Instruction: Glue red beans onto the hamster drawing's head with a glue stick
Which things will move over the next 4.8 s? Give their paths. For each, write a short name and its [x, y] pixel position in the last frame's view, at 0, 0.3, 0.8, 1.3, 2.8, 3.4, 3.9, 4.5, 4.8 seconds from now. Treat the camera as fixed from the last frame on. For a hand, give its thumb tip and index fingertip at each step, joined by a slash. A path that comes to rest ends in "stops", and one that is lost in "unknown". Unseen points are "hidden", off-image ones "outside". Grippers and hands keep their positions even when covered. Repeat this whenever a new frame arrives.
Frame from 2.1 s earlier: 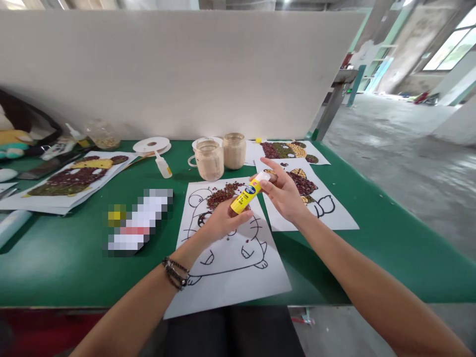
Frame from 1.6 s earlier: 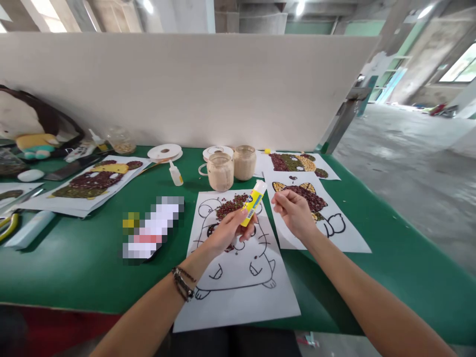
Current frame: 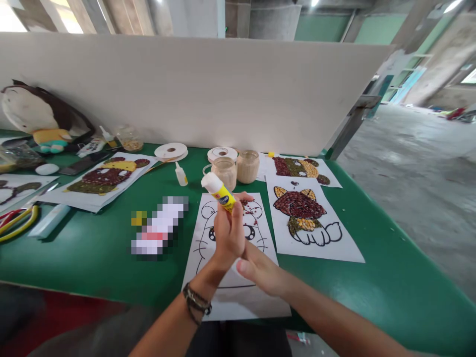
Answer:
yellow glue stick: [220, 193] [233, 211] [211, 181] [222, 194] [248, 219] stops
red bean: hidden hidden hidden hidden [265, 208] [262, 209] [264, 209] [324, 221] [319, 228]
left hand: [236, 200]/[246, 199] [248, 214]/[260, 211] [221, 189]/[229, 188] [226, 202]/[229, 209] [245, 225]/[240, 227] [246, 225]/[241, 231] [247, 222]/[244, 233] [248, 221]/[238, 233] [247, 222]/[238, 234]
right hand: [243, 267]/[217, 226] [248, 251]/[223, 223] [249, 255]/[253, 258] [236, 236]/[233, 240] [265, 208]/[263, 206] [264, 214]/[257, 208] [265, 215]/[262, 209] [323, 223]/[324, 222] [321, 230]/[321, 233]

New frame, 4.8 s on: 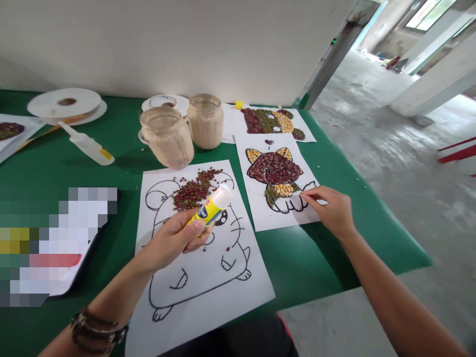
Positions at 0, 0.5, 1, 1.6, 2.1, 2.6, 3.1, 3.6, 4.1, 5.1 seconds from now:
yellow glue stick: [210, 208] [211, 209] [211, 213] [186, 204] [170, 206] [182, 205] [184, 210] [185, 212] [181, 211] [181, 204]
red bean: hidden hidden hidden hidden hidden [211, 192] [185, 195] [200, 199] [195, 203] [197, 198]
left hand: [210, 218]/[198, 236] [210, 221]/[199, 237] [211, 223]/[199, 238] [182, 212]/[187, 230] [157, 190]/[179, 218] [165, 203]/[183, 229] [181, 216]/[185, 227] [195, 221]/[181, 225] [195, 216]/[175, 224] [191, 208]/[172, 224]
right hand: [303, 196]/[302, 199] [297, 194]/[292, 198] [297, 195]/[296, 199] [280, 196]/[276, 197] [216, 220]/[212, 219] [216, 196]/[211, 200] [203, 198]/[188, 208] [204, 201]/[210, 210] [201, 204]/[205, 212] [206, 200]/[201, 202]

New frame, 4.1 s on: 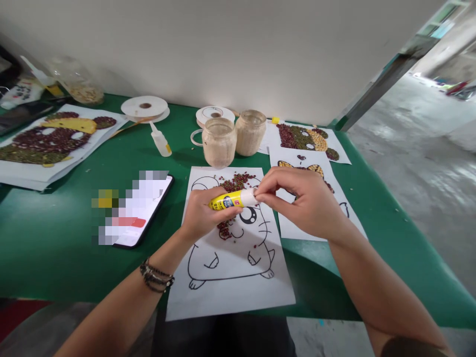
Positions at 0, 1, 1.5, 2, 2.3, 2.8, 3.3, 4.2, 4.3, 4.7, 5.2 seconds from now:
yellow glue stick: [233, 200] [233, 196] [233, 196] [235, 198] [237, 198] [237, 197] [234, 195] [236, 196] [236, 196] [233, 193] [228, 189]
red bean: [254, 194] [258, 191] [317, 203] [329, 207] hidden hidden hidden hidden hidden hidden hidden
left hand: [246, 207]/[225, 211] [241, 200]/[223, 210] [239, 200]/[225, 211] [240, 201]/[227, 211] [243, 201]/[229, 212] [242, 201]/[229, 211] [240, 200]/[224, 211] [241, 201]/[224, 211] [241, 200]/[224, 212] [238, 197]/[222, 210] [234, 190]/[224, 205]
right hand: [260, 196]/[261, 203] [264, 193]/[261, 194] [325, 204]/[323, 203] [333, 208]/[329, 209] [328, 210]/[326, 212] [330, 210]/[327, 214] [330, 211]/[329, 213] [327, 212]/[331, 216] [328, 212]/[332, 217] [340, 209]/[341, 210] [240, 240]/[239, 242]

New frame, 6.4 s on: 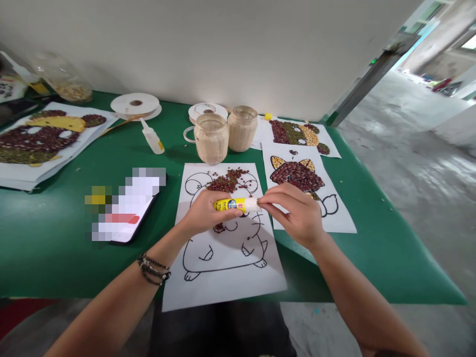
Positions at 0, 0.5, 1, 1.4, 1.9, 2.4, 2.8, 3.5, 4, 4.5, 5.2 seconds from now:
yellow glue stick: [237, 205] [235, 203] [233, 199] [232, 200] [235, 201] [234, 200] [233, 199] [224, 188] [212, 179] [217, 184] [225, 190]
red bean: [258, 202] [259, 202] [265, 205] [320, 188] [318, 200] [317, 201] [319, 202] hidden hidden hidden hidden
red bean: hidden hidden hidden hidden hidden hidden hidden hidden hidden [231, 205] [251, 177]
left hand: [242, 211]/[230, 214] [244, 209]/[227, 210] [242, 205]/[224, 208] [239, 204]/[226, 208] [243, 207]/[226, 211] [241, 205]/[226, 210] [238, 203]/[225, 209] [231, 191]/[215, 203] [213, 177]/[205, 198] [221, 185]/[211, 201] [229, 191]/[218, 204]
right hand: [264, 204]/[257, 205] [261, 203]/[259, 207] [266, 203]/[267, 212] [319, 191]/[318, 193] [319, 200]/[317, 203] [317, 201]/[320, 205] [320, 202]/[318, 204] [330, 200]/[326, 199] [231, 215]/[228, 216] [236, 206]/[233, 209] [253, 177]/[253, 180]

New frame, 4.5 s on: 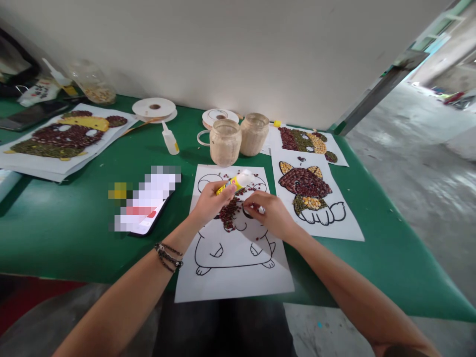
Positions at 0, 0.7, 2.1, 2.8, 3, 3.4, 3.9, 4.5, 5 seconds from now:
yellow glue stick: [233, 184] [239, 190] [240, 190] [241, 191] [242, 191] [241, 191] [241, 191] [239, 189] [234, 185]
red bean: [243, 205] [266, 179] [267, 193] [330, 207] [331, 208] [329, 207] [329, 208] hidden hidden
left hand: [238, 185]/[225, 200] [244, 192]/[231, 203] [246, 194]/[230, 203] [245, 194]/[229, 204] [246, 194]/[230, 204] [246, 196]/[231, 205] [245, 195]/[229, 204] [243, 192]/[230, 202] [241, 187]/[229, 198]
right hand: [248, 207]/[245, 210] [268, 179]/[267, 182] [267, 192]/[268, 196] [331, 208]/[330, 210] [332, 207]/[329, 211] [329, 206]/[327, 210] [330, 210]/[329, 208] [322, 205]/[319, 203] [250, 203]/[246, 206]

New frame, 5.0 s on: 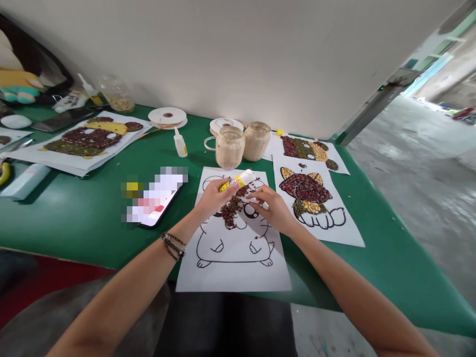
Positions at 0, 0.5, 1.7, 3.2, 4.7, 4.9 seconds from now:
yellow glue stick: [236, 182] [239, 184] [249, 198] [241, 179] [246, 193] [246, 193]
left hand: [242, 183]/[231, 195] [246, 187]/[231, 197] [255, 202]/[241, 208] [247, 198]/[242, 193] [244, 200]/[238, 198] [244, 200]/[239, 197]
right hand: [251, 202]/[246, 204] [245, 203]/[242, 205] [272, 192]/[270, 193] [254, 208]/[247, 201] [282, 183]/[284, 189] [280, 184]/[281, 190]

